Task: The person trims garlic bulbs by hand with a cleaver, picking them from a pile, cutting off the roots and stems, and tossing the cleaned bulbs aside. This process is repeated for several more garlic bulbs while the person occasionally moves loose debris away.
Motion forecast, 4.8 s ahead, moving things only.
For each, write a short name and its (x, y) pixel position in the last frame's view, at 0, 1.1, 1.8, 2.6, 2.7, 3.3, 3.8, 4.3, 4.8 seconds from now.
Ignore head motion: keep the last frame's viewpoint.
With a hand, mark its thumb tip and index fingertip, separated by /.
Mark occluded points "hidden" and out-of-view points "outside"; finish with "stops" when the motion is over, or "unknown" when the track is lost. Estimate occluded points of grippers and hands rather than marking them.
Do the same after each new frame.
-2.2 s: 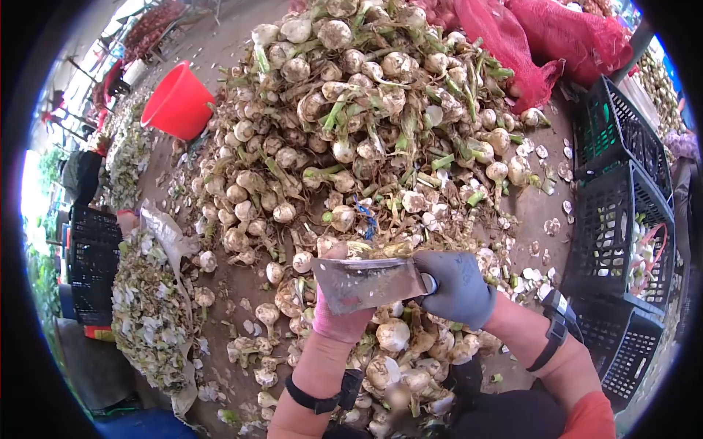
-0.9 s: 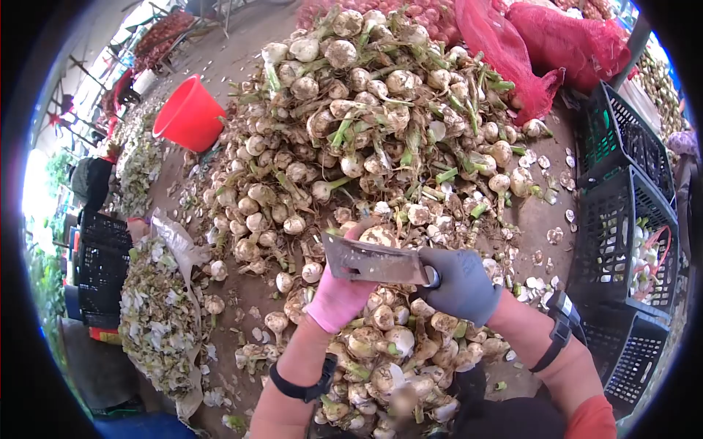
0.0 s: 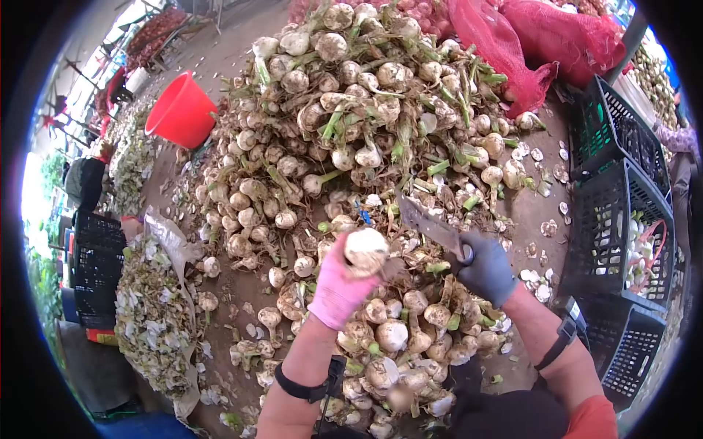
steel cleaver: (431, 227) (458, 201) (420, 246) (391, 250) (377, 278) (456, 201) (451, 206) (441, 222) (417, 261)
garlic bulb: (368, 156) (374, 148) (394, 247) (378, 269) (385, 245) (406, 268) hidden hidden hidden
garlic bulb: hidden hidden (366, 172) (366, 172) (366, 172) (366, 172) (366, 170) (392, 210) (384, 258)
left hand: (388, 266)/(371, 234) (386, 157)/(366, 151) (400, 251)/(404, 234) (402, 275)/(385, 237) (410, 280)/(393, 238) (432, 297)/(412, 249) (378, 174)/(348, 166) (367, 223)/(379, 197) (403, 264)/(375, 235)
right hand: (453, 258)/(454, 243) (462, 241)/(467, 230) (455, 255)/(455, 242) (442, 279)/(440, 262) (441, 289)/(437, 269) (466, 233)/(467, 222) (458, 242)/(464, 231) (457, 260)/(458, 240) (445, 272)/(443, 256)

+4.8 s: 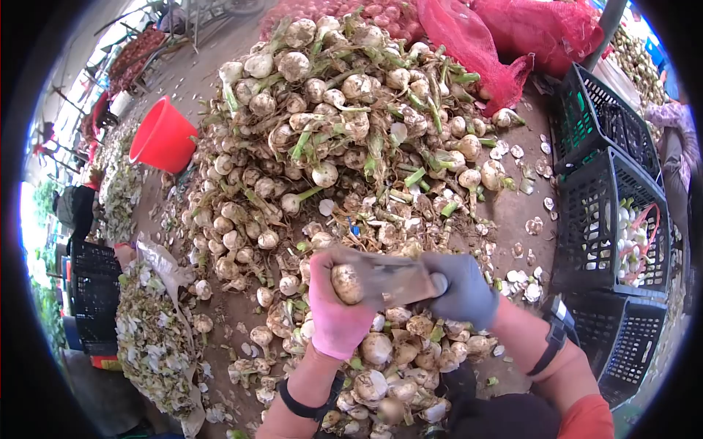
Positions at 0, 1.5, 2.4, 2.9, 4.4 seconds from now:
steel cleaver: (387, 280) (427, 213) (415, 238) (431, 231) (449, 206)
garlic bulb: (348, 282) (400, 296) hidden hidden hidden
garlic bulb: (324, 173) (324, 173) (378, 237) (355, 258) (402, 312)
left hand: (375, 282)/(344, 256) (423, 338)/(416, 282) (394, 245)/(386, 228) (378, 257)/(367, 244) (397, 326)/(393, 284)
right hand: (416, 288)/(413, 272) (447, 238)/(450, 228) (450, 263)/(447, 245) (451, 266)/(456, 258) (465, 239)/(467, 226)

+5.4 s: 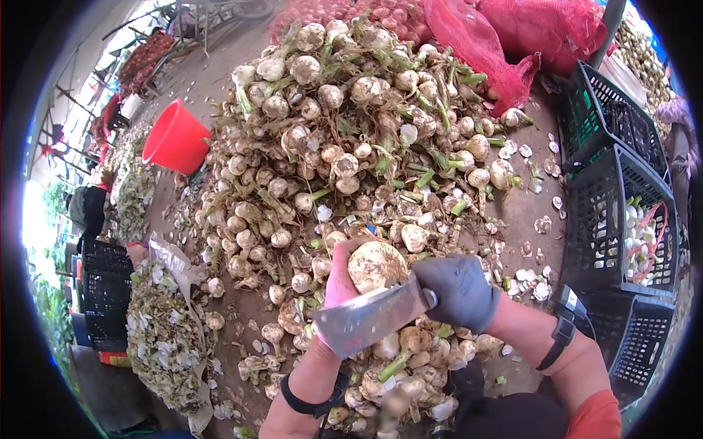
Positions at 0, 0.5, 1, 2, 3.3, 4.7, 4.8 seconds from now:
steel cleaver: (371, 315) (439, 217) (385, 273) (453, 207) (415, 270) (373, 308) (426, 210)
large garlic bulb: (376, 267) (367, 246) (345, 246) (403, 319) stops
garlic bulb: hidden hidden hidden (369, 197) (360, 253) hidden hidden
garlic bulb: hidden hidden hidden hidden hidden (382, 269) (423, 319)
left hand: (375, 254)/(383, 246) (403, 263)/(359, 221) (347, 256)/(364, 241) (367, 200)/(364, 191) (374, 254)/(369, 238) (387, 271)/(387, 256) (432, 319)/(421, 271)
right hand: (416, 293)/(421, 280) (455, 253)/(457, 238) (432, 270)/(427, 251) (456, 248)/(459, 236) (437, 292)/(433, 266) (420, 289)/(420, 275) (449, 243)/(453, 234)

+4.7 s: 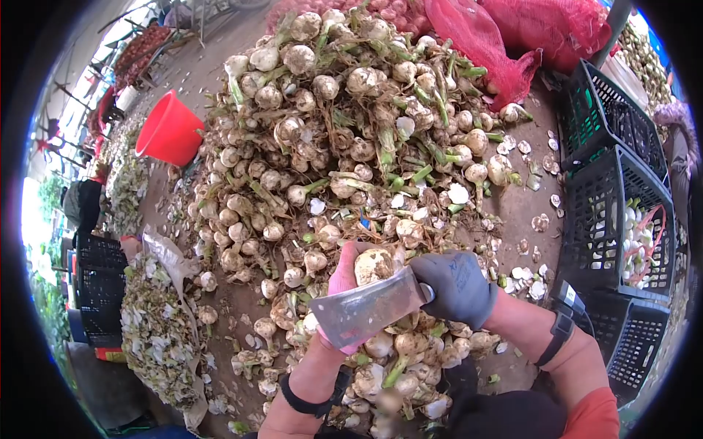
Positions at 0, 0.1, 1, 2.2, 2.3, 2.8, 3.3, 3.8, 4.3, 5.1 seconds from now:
steel cleaver: (366, 307) (421, 206) (420, 217) (399, 259) (383, 278) (438, 207) (448, 205) (372, 248) (379, 271) (427, 230)
garlic bulb: (375, 268) (417, 320) hidden hidden hidden hidden hidden hidden hidden hidden
garlic bulb: hidden hidden (361, 209) (336, 221) (333, 223) (318, 236) hidden hidden hidden hidden
garlic bulb: (362, 172) (362, 172) (362, 172) (362, 172) (362, 172) (362, 172) (370, 181) (382, 218) (366, 258) hidden
left hand: (380, 270)/(381, 254) (426, 320)/(416, 271) (362, 233)/(358, 188) (363, 235)/(341, 211) (354, 231)/(351, 223) (334, 254)/(336, 238) (377, 193)/(360, 178) (397, 248)/(385, 207) (390, 289)/(369, 246) (315, 294)/(328, 273)
right hand: (414, 288)/(415, 274) (445, 239)/(449, 231) (446, 251)/(446, 236) (435, 273)/(433, 253) (424, 286)/(422, 268) (451, 236)/(454, 222) (455, 244)/(457, 235) (422, 263)/(424, 247) (424, 256)/(424, 246) (433, 260)/(434, 245)

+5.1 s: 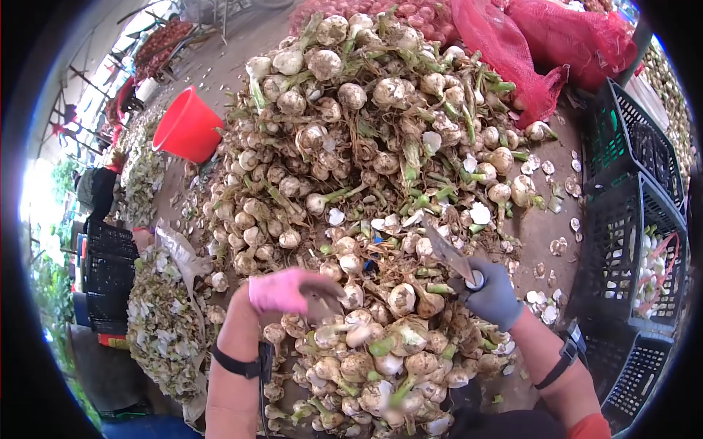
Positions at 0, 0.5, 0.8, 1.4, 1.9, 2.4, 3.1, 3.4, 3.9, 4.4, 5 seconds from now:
steel cleaver: (448, 252) (459, 236) (395, 255) (419, 265) (365, 322) (449, 225) (462, 230) (412, 246) (373, 329) (436, 264) (478, 215)
garlic bulb with green stem: (316, 203) (325, 221) (351, 252) (341, 265) (381, 284) (385, 313) hidden hidden hidden hidden hidden
small garlic bulb: hidden (366, 180) (366, 180) (366, 180) (366, 180) (366, 180) (389, 194) (387, 259) (389, 289) (364, 250) (347, 266)
left hand: (330, 312)/(344, 290) (342, 232)/(337, 218) (368, 262)/(361, 241) (365, 284)/(341, 242) (411, 307)/(384, 254) (400, 331)/(396, 281) (380, 216)/(371, 190) (401, 269)/(404, 230) (400, 290)/(396, 262) (393, 270)/(380, 242) (357, 288)/(358, 263)
right hand: (451, 283)/(454, 269) (456, 273)/(458, 258) (429, 285)/(424, 263) (450, 295)/(454, 287) (430, 322)/(430, 313) (468, 254)/(470, 245) (474, 272)/(474, 255) (452, 278)/(447, 255) (432, 316)/(436, 303) (459, 292)/(460, 275) (479, 260)/(483, 258)

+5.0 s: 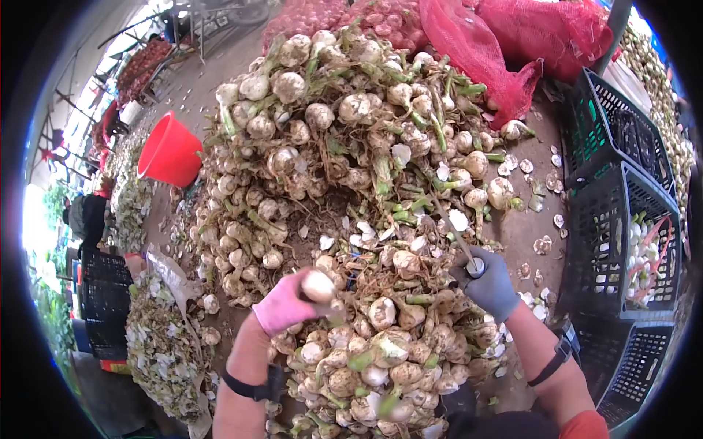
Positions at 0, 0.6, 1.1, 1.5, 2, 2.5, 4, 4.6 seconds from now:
steel cleaver: (450, 225) (476, 225) (382, 286) (362, 339) (434, 251) (385, 308) (439, 240) (350, 288)
garlic bulb: (357, 178) (382, 170) (384, 259) (376, 289) (361, 279) (345, 302) hidden hidden
garlic bulb: hidden hidden (348, 231) (348, 231) (348, 231) (348, 231) (317, 269) (331, 308)
left hand: (332, 307)/(333, 282) (387, 192)/(369, 166) (396, 299)/(388, 247) (404, 318)/(367, 268) (391, 300)/(353, 253) (358, 298)/(367, 283) (340, 300)/(335, 275) (347, 318)/(343, 286)
right hand: (454, 270)/(459, 267) (471, 269)/(475, 261) (430, 313)/(430, 288) (415, 326)/(415, 313) (451, 289)/(455, 272) (424, 304)/(420, 281) (449, 279)/(451, 271) (401, 319)/(396, 298)

